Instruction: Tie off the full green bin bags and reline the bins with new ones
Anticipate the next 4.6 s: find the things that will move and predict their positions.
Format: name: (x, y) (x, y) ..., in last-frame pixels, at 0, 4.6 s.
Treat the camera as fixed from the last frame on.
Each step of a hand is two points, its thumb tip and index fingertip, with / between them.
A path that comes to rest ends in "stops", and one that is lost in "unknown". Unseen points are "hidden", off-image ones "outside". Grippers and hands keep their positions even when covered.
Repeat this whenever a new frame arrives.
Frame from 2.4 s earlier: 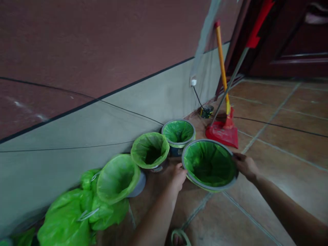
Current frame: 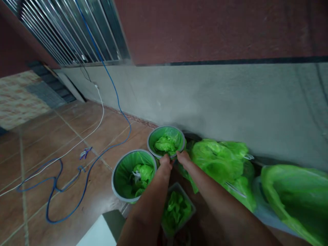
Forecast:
dark blue plastic bin: (167, 143) outside
grey bin rim ring: (167, 141) outside
full green drawstring bin bag: (166, 143) outside
left hand: (168, 152)/(169, 152) outside
right hand: (177, 151)/(176, 155) outside

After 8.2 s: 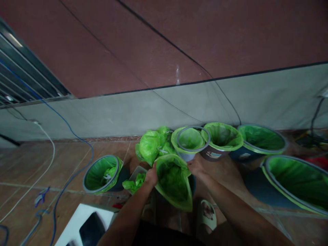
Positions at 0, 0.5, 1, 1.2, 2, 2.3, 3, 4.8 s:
left hand: (154, 173)/(153, 161) (156, 174)/(151, 172) (153, 168)/(154, 164) (162, 162)/(162, 157) (163, 159)/(162, 155) (156, 159)/(157, 155) (182, 169)/(178, 160) unknown

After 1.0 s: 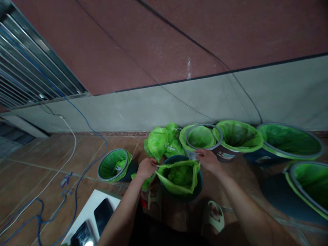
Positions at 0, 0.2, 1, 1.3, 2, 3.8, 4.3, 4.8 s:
left hand: (159, 164)/(160, 161) (168, 159)/(168, 154) (168, 156)/(168, 152) (162, 155)/(163, 151) (188, 167)/(184, 158) unknown
right hand: (196, 157)/(193, 154) (191, 151)/(189, 148) (175, 167)/(175, 170) (181, 170)/(179, 168) (174, 153)/(173, 151) (170, 154)/(170, 158) (177, 150)/(178, 148) (189, 173)/(194, 177)

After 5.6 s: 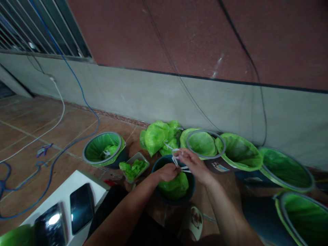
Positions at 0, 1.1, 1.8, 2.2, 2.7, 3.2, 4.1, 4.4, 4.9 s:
left hand: (181, 169)/(181, 175) (177, 171)/(182, 173) (176, 163)/(178, 164) (179, 163)/(180, 166) (177, 161)/(178, 165) (178, 164)/(178, 166) (176, 165)/(178, 167) stops
right hand: (180, 155)/(177, 154) (182, 166)/(177, 167) (178, 162)/(177, 165) (184, 161)/(183, 165) (181, 158)/(180, 161) (180, 159)/(181, 161) (183, 160)/(183, 153) (182, 165)/(180, 164) (190, 159)/(188, 160)

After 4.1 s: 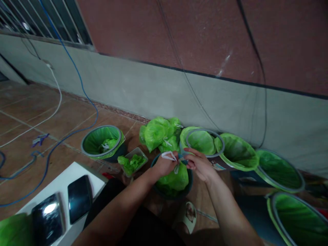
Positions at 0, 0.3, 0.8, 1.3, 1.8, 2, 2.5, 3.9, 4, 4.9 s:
right hand: (184, 157)/(183, 150) (182, 162)/(180, 161) (190, 156)/(188, 157) (183, 159)/(179, 160) (187, 151)/(186, 157) (189, 151)/(191, 156) (182, 165)/(175, 162) (191, 149)/(187, 143) (187, 157)/(181, 147) (183, 161)/(178, 160)

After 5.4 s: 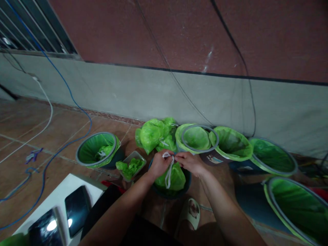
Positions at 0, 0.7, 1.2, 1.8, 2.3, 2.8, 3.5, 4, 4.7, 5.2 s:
full green drawstring bin bag: (172, 177) (171, 178) (171, 178) (170, 176) (172, 162) (173, 148) (157, 109) (156, 121) (155, 124) (155, 124)
left hand: (172, 158)/(174, 155) (172, 159)/(173, 160) (166, 166)/(168, 161) (170, 159)/(171, 163) (161, 143)/(157, 139) (151, 146)/(162, 151) (140, 100)/(145, 107) (156, 130)/(153, 122) (144, 134)/(142, 131) (133, 167)/(133, 166)
right hand: (174, 158)/(176, 164) (179, 157)/(178, 160) (183, 162)/(181, 164) (175, 172)/(170, 149) unknown

